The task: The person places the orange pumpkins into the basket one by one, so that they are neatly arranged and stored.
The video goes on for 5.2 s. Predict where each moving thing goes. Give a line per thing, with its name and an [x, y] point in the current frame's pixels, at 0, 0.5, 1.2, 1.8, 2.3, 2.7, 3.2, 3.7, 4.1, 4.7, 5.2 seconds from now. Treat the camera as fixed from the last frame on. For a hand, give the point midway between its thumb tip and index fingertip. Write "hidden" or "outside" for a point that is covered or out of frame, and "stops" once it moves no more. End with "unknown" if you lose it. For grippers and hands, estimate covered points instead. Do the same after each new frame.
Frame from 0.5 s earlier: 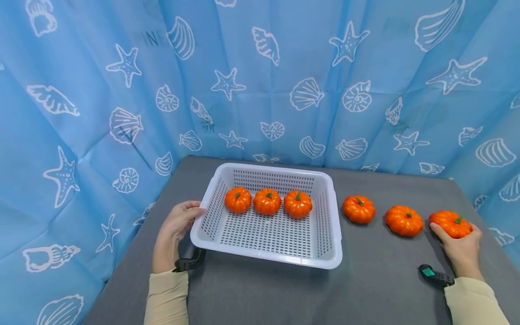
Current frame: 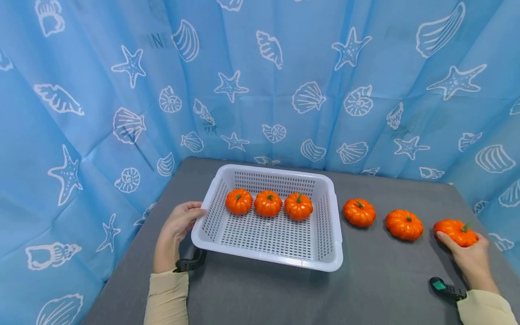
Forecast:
small orange pumpkin: [456, 233] [448, 210] [352, 179] [274, 185] [244, 210] [237, 223] [232, 229] stops
right hand: [465, 233] [452, 209] [357, 176] [277, 184] [247, 210] [241, 223] [235, 229] [233, 229] [233, 229] [234, 226] [264, 193]

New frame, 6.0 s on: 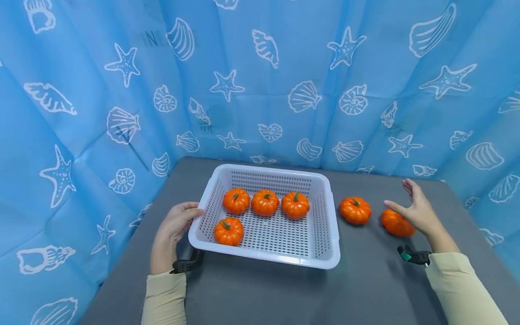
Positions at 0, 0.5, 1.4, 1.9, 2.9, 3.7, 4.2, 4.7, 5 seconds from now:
small orange pumpkin: [397, 222] [397, 222] [398, 219] [402, 219] [376, 182] [288, 181] [265, 209] [260, 230] [259, 233]
right hand: [401, 190] [414, 217] [405, 217] [409, 217] [384, 179] [291, 179] [267, 211] [263, 229] [262, 232]

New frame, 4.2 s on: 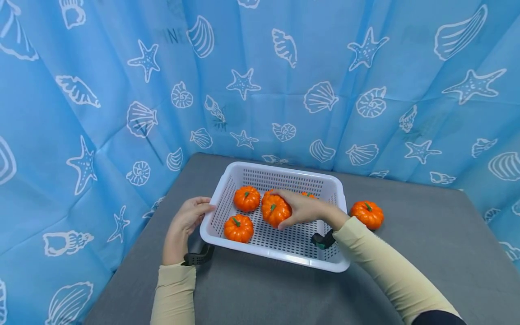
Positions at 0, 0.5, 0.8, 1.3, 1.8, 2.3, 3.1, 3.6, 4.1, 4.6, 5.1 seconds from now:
small orange pumpkin: [276, 209] [270, 229] [269, 232] stops
right hand: [278, 211] [273, 228] [271, 231] [271, 233] [272, 234] [285, 220] [369, 191] [382, 211] [377, 211] stops

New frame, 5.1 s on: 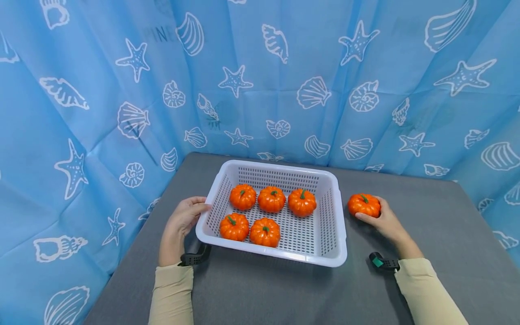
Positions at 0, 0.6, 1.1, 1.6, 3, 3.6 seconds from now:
small orange pumpkin: [364, 206] [358, 184] [317, 184] [297, 213] [295, 235] [296, 235]
right hand: [371, 203] [361, 183] [320, 183] [301, 214] [299, 233] [300, 233]

